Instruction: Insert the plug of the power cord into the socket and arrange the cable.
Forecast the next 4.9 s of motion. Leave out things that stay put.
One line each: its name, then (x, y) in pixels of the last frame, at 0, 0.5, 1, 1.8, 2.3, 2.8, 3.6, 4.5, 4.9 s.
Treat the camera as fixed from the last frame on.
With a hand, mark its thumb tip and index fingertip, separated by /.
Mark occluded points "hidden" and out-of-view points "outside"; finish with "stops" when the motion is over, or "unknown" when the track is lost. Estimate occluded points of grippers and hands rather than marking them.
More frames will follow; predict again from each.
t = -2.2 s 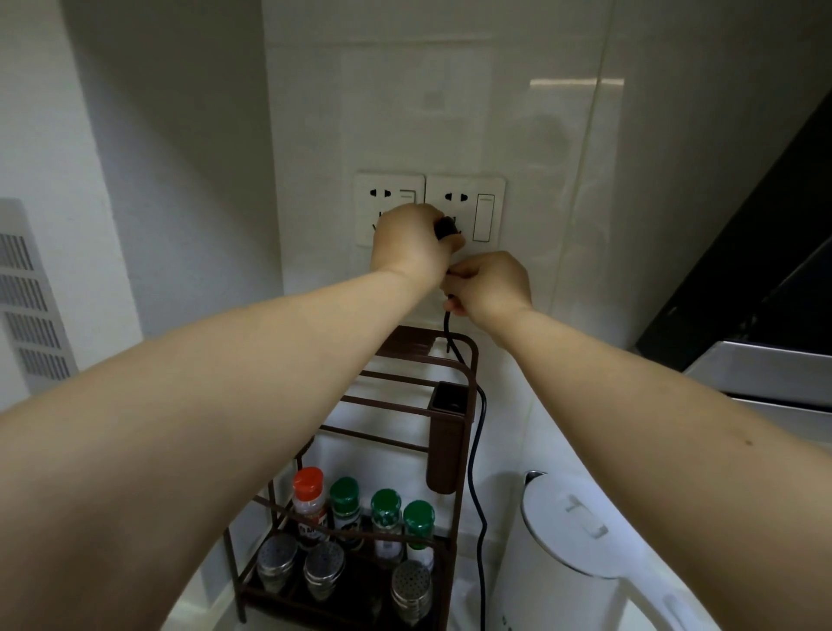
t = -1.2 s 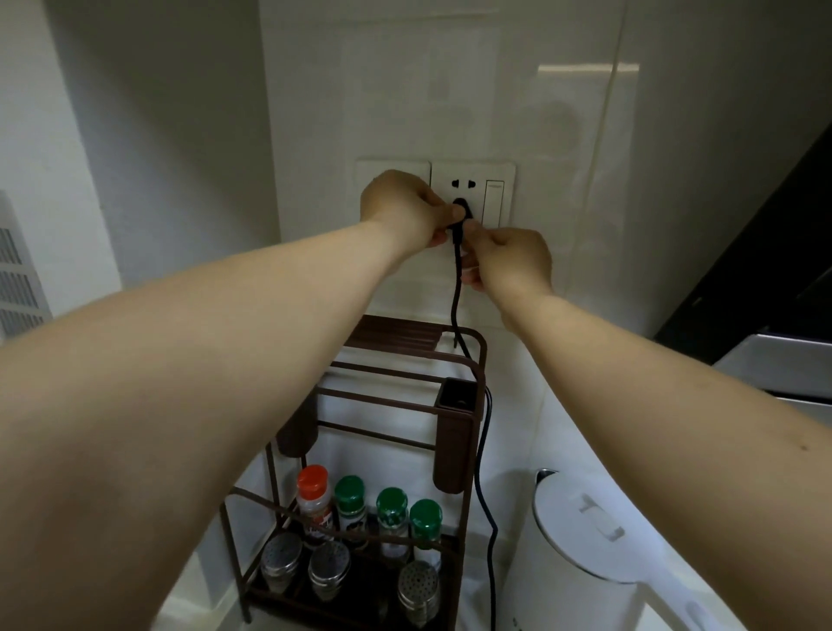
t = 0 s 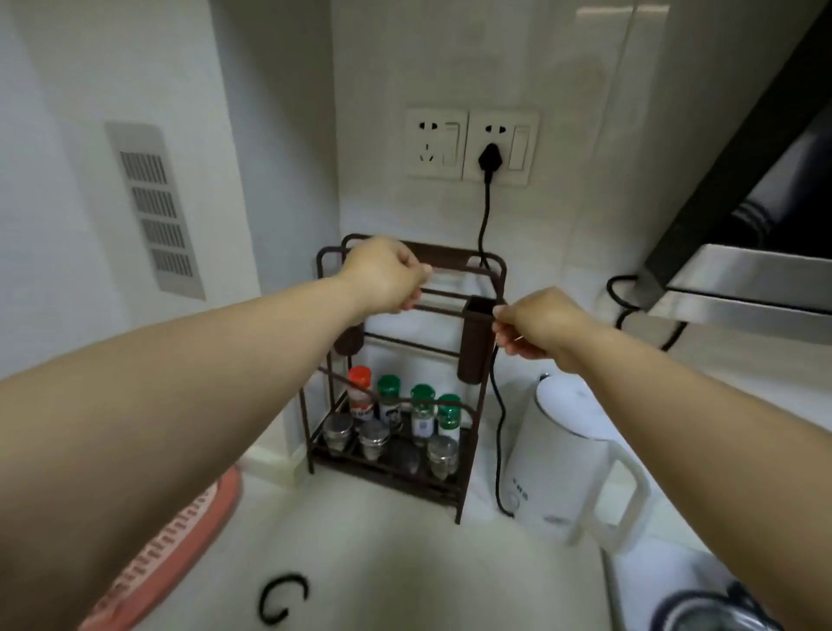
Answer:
black power cord with plug: (493, 358) (493, 358) (493, 358) (493, 358) (501, 344) (504, 336) (503, 323) (512, 326) (513, 326)
black velcro cable tie: (279, 592) (279, 592) (330, 562) (525, 313) (510, 319) (518, 291) (512, 259) (512, 274) (507, 273)
left hand: (428, 264)/(423, 281) (271, 592)/(262, 587) (325, 550)/(322, 559) (505, 280)/(491, 303) (477, 244)/(481, 249) (489, 255)/(499, 249) (483, 253)/(481, 243) (498, 250)/(489, 242) (497, 252)/(490, 244)
right hand: (497, 308)/(499, 330) (356, 558)/(359, 566) (331, 544)/(339, 530) (552, 319)/(543, 319) (509, 312)/(506, 309) (524, 299)/(522, 297) (533, 254)/(535, 258) (523, 268)/(520, 268) (516, 263)/(503, 261)

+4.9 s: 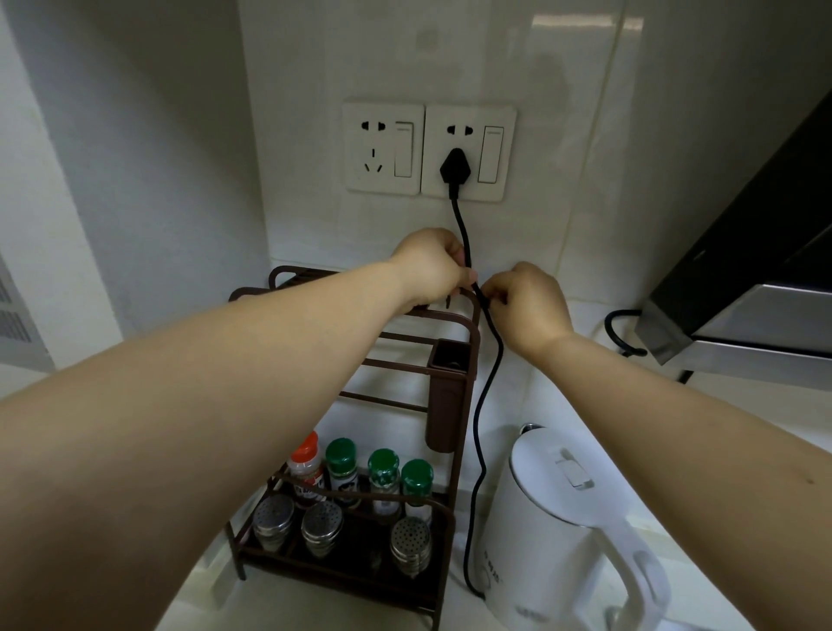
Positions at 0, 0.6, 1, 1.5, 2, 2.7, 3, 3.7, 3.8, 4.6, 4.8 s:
left hand: (475, 277)/(466, 268) (474, 275)/(463, 266) (452, 299)/(471, 301) (471, 292)/(476, 285) (466, 270)/(470, 268) (478, 278)/(476, 268) (468, 273)/(476, 272) (468, 288)/(475, 277) (470, 294)/(475, 280) (479, 288)/(476, 267) (477, 288)/(479, 277)
right hand: (499, 290)/(482, 286) (502, 296)/(481, 277) (495, 303)/(481, 273) (500, 293)/(501, 263) (498, 285)/(496, 275) (499, 284)/(503, 268) (478, 304)/(480, 293) (480, 305)/(476, 275) (473, 299)/(471, 278) (490, 290)/(481, 279) (492, 293)/(479, 283)

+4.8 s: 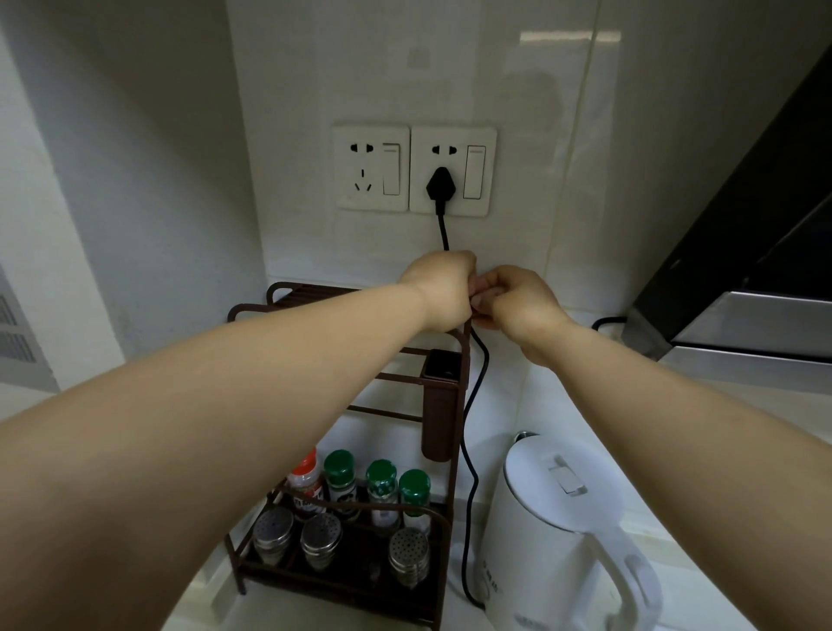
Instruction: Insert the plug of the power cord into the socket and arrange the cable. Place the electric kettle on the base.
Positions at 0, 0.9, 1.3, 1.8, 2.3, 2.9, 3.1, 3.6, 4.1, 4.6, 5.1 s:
white electric kettle: (543, 543) (543, 543) (543, 543) (559, 555) (562, 531) (567, 537) (567, 537) (574, 540) (580, 554) (541, 542) (544, 542)
left hand: (467, 299)/(468, 289) (424, 292)/(441, 295) (448, 343)/(466, 337) (497, 535)/(499, 526) (479, 606)/(475, 619) (494, 579)/(488, 561) (495, 575)/(490, 553) (502, 584)/(487, 545) (512, 619)/(511, 610) (484, 586)/(479, 571) (498, 571)/(477, 518)
right hand: (481, 304)/(468, 294) (448, 313)/(469, 296) (572, 433)/(580, 434) (619, 611)/(615, 591) (680, 563)/(653, 535) (692, 548)/(654, 524) (689, 549)/(654, 525) (697, 548)/(660, 524) (702, 562)/(667, 541) (646, 566)/(625, 535) (636, 554)/(624, 519)

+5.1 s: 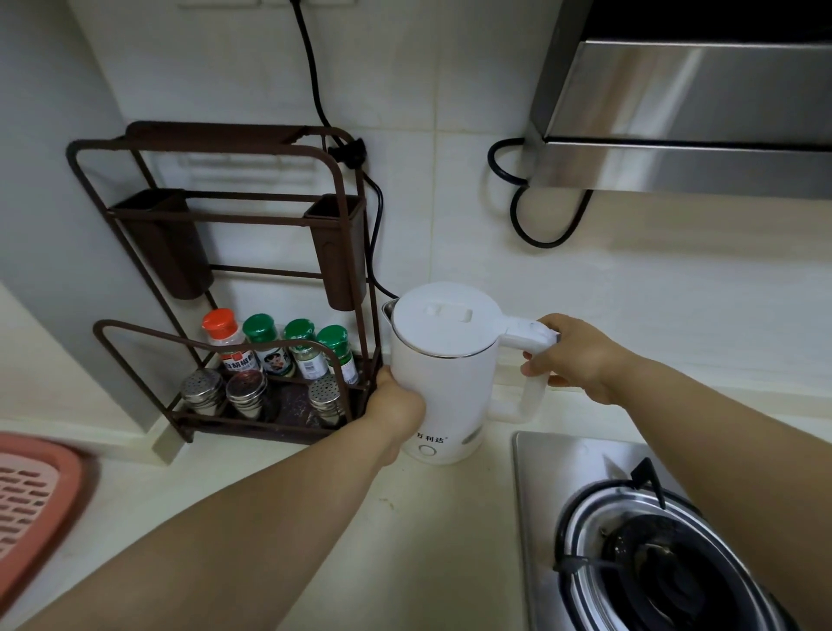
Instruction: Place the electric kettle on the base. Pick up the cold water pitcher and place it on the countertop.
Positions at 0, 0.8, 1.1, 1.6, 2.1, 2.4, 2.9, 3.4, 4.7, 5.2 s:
left hand: (408, 401)/(397, 363) (410, 440)/(416, 422) (463, 435)/(481, 432) outside unknown
right hand: (527, 373)/(521, 347) (523, 377)/(543, 350) (617, 427)/(615, 424) outside unknown

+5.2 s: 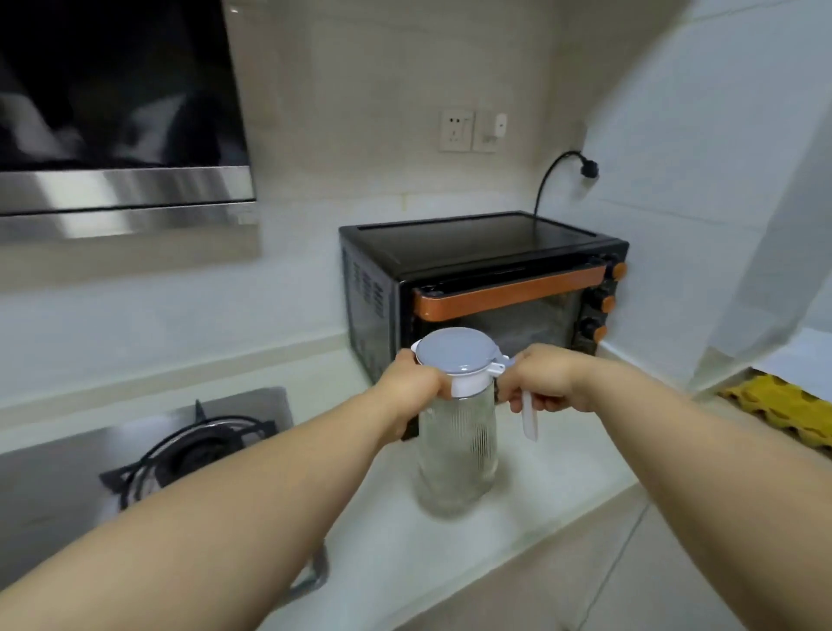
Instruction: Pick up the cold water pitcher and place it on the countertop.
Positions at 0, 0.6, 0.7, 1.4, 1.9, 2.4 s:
glass pitcher with gray lid: (458, 423) outside outside outside outside outside
left hand: (449, 390)/(434, 355) outside outside outside outside outside
right hand: (502, 397)/(506, 401) outside outside outside outside outside

